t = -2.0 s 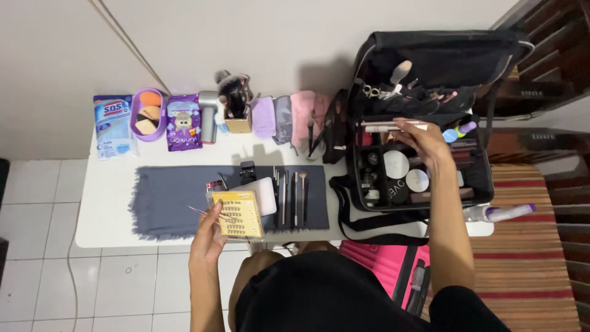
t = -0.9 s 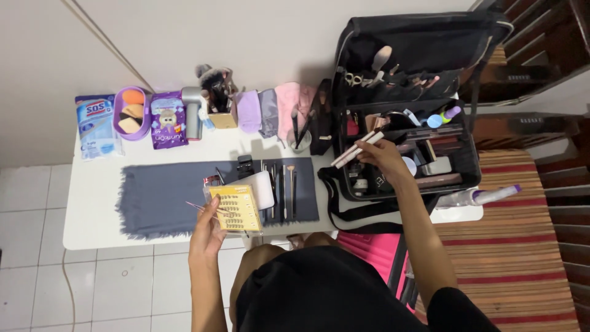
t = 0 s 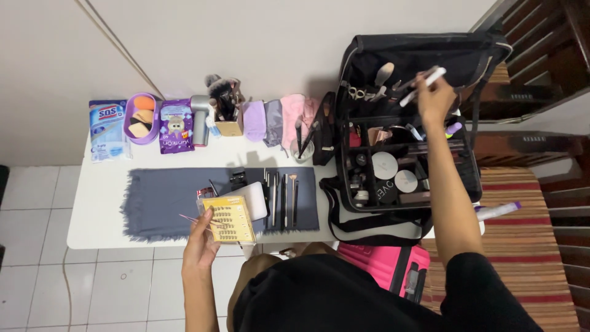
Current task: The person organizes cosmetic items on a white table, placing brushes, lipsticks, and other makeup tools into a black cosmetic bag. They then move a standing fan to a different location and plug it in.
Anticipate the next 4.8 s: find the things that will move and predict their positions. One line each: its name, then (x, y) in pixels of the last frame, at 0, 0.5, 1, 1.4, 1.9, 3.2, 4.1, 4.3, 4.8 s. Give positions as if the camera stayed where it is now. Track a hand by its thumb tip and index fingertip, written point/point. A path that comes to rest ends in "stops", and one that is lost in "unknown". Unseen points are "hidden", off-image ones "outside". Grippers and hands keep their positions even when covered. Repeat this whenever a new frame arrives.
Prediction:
yellow false eyelash box: (229, 219) (228, 221) (222, 223) (218, 229) (248, 227) (261, 210) (218, 186) (195, 183) (104, 200)
white cosmetic tube: (423, 87) (403, 97) (305, 208) (296, 202) (292, 206) stops
slim beige makeup pencil: (415, 80) (397, 88) (397, 88) (397, 88) (397, 88) (397, 88) (397, 88) (397, 88) hidden
white rectangular case: (252, 200) (252, 200) (252, 200) (252, 200) (252, 200) (287, 221) (241, 211) (236, 212) (149, 207)
black hair clips: (238, 179) (238, 179) (238, 179) (238, 179) (242, 183) (319, 210) (281, 194) (276, 194) (203, 183)
rose metal eyelash curler: (206, 194) (204, 195) (197, 199) (192, 204) (231, 194) hidden hidden hidden hidden
pink lash tweezers: (193, 219) (191, 220) (184, 225) (181, 230) (210, 214) (237, 206) (195, 193) (174, 187) (81, 197)
left hand: (209, 213)/(217, 209) (208, 214)/(215, 211) (202, 217)/(209, 213) (198, 223)/(206, 219) (231, 217)/(237, 214) (253, 199)/(258, 198) (203, 181)/(212, 178) (181, 176)/(190, 179) (89, 190)/(98, 186)
right hand: (419, 76)/(419, 75) (403, 83)/(404, 86) (299, 206)/(305, 199) (288, 198)/(302, 191) (261, 186)/(264, 182) (330, 212)/(363, 200) (306, 198)/(325, 185) (304, 200)/(322, 187) (253, 187)/(275, 171)

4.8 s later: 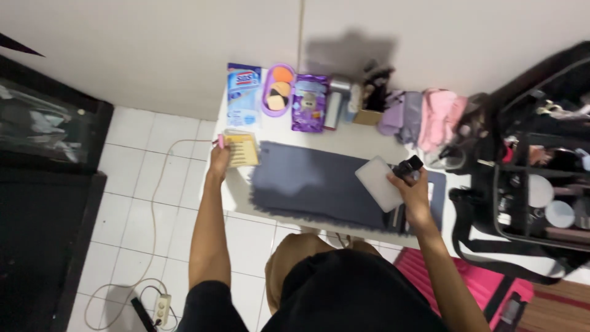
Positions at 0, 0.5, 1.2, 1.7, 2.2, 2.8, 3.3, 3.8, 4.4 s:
white rectangular case: (381, 184) (337, 179) (336, 180) (340, 179) (329, 179) (334, 175) (335, 178) (353, 187) (334, 184)
black hair clips: (407, 169) (374, 164) (374, 168) (376, 168) (365, 165) (367, 162) (366, 165) (383, 180) (359, 173)
rose metal eyelash curler: hidden (212, 129) (216, 170) (153, 222) (186, 177) (104, 260) (205, 155) (215, 144) (208, 148)
pink lash tweezers: (221, 142) (227, 134) (224, 168) (208, 172) (193, 175) (207, 164) (219, 154) (218, 150) (217, 145)
left hand: (230, 137)/(233, 135) (231, 139)/(220, 134) (230, 174)/(228, 174) (174, 210)/(165, 219) (205, 179)/(198, 183) (111, 249)/(116, 258) (215, 157)/(213, 160) (228, 148)/(220, 151) (237, 156)/(223, 161)
right hand: (390, 175)/(411, 164) (358, 174)/(378, 162) (358, 174)/(377, 165) (359, 172)/(378, 164) (348, 170)/(367, 161) (350, 167)/(369, 158) (349, 170)/(369, 162) (363, 182)/(386, 177) (341, 173)/(360, 165)

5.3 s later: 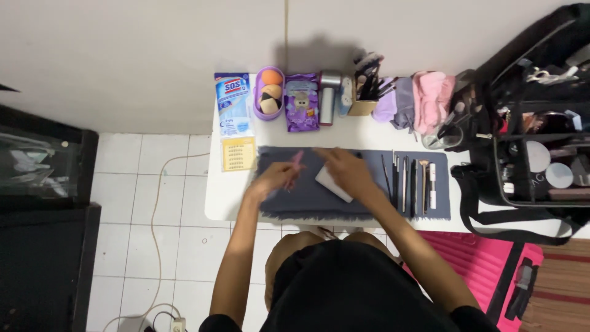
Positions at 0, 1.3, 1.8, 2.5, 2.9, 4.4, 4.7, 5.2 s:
rose metal eyelash curler: (290, 180) (297, 162) (330, 138) (404, 72) (473, 123) (567, 164) (540, 210) (501, 191)
pink lash tweezers: (297, 160) (367, 83) hidden hidden hidden hidden hidden hidden
left hand: (298, 167)/(301, 176) (295, 154)/(297, 142) (329, 149)/(328, 141) (298, 169)/(294, 158) (315, 162)/(315, 152) (339, 158)/(340, 151) (352, 153)/(354, 147) (351, 155)/(354, 149)
right hand: (329, 167)/(318, 150) (369, 101)/(369, 101) (331, 136)/(332, 135) (405, 67)/(401, 68) (484, 116)/(476, 117) (572, 155)/(566, 146) (572, 205)/(557, 200) (508, 200)/(509, 178)

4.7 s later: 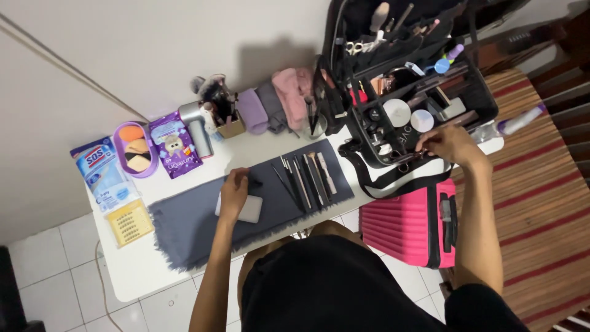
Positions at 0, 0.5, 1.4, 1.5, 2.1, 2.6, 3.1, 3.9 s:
rose metal eyelash curler: (411, 160) (382, 155) (386, 112) (353, 125) (277, 155) (293, 143) (341, 79) hidden
left hand: (244, 178)/(245, 171) (244, 179)/(246, 172) (240, 187)/(240, 179) (252, 184)/(248, 174) (277, 164)/(277, 158) (272, 183)/(262, 168) (258, 189)/(257, 181) (259, 190)/(258, 183)
right hand: (429, 148)/(418, 147) (389, 161)/(383, 142) (399, 95)/(397, 93) (363, 107)/(361, 105) (277, 163)/(275, 159) (292, 137)/(293, 134) (342, 71)/(348, 68) (335, 97)/(337, 82)

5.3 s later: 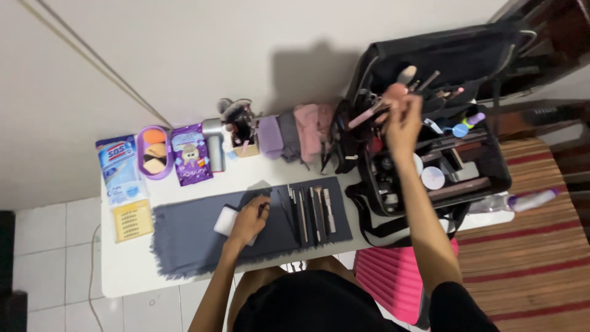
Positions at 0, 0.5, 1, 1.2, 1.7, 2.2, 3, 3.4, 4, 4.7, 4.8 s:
pink blush brush: (379, 105) (479, 54) (461, 58) (439, 61) (463, 62) hidden hidden hidden hidden (384, 159) (379, 166)
black mesh cosmetic pouch: (344, 137) (344, 137) (344, 137) (344, 137) (344, 137) (344, 137) (347, 137) (348, 144) (375, 164) (369, 167) (359, 168)
left hand: (266, 208)/(268, 199) (282, 203)/(283, 194) (285, 205)/(287, 196) (285, 207)/(288, 197) (281, 210)/(282, 202) (274, 214)/(275, 205) (259, 224)/(260, 214) (249, 223)/(250, 215) (256, 215)/(258, 207) (357, 187)/(357, 163) (351, 187)/(348, 160)
right hand: (392, 101)/(398, 102) (504, 38)/(508, 38) (477, 41)/(482, 41) (454, 45)/(460, 37) (476, 57)/(502, 46) (346, 101)/(349, 90) (348, 137)/(360, 135) (359, 144)/(364, 140) (397, 158)/(403, 156) (400, 172)/(409, 168) (387, 177)/(398, 161)

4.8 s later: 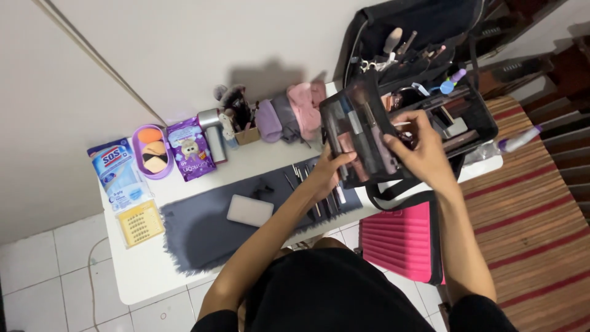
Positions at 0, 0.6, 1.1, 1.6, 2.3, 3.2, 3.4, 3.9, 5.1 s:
pink blush brush: (378, 132) hidden hidden hidden (226, 199) (230, 198) (225, 203) (233, 195) (246, 172)
black mesh cosmetic pouch: (361, 132) (335, 135) (301, 155) (220, 206) (201, 228) stops
blue-capped cosmetic tube: (356, 125) (344, 113) (312, 131) (231, 182) (212, 204) (206, 203) (211, 201) (227, 200) (234, 183)
left hand: (353, 155)/(346, 134) (331, 148)/(325, 141) (298, 167)/(296, 154) (222, 207)/(221, 202) (213, 227)/(180, 217) (216, 243)/(188, 238) (209, 236)/(195, 238) (208, 235)/(194, 234) (221, 238)/(178, 230)
right hand: (387, 138)/(396, 122) (372, 125)/(365, 114) (333, 157)/(327, 126) (246, 199)/(238, 172) (226, 218)/(221, 198) (225, 216)/(217, 203) (219, 219)/(214, 208) (222, 208)/(231, 191) (241, 184)/(239, 154)

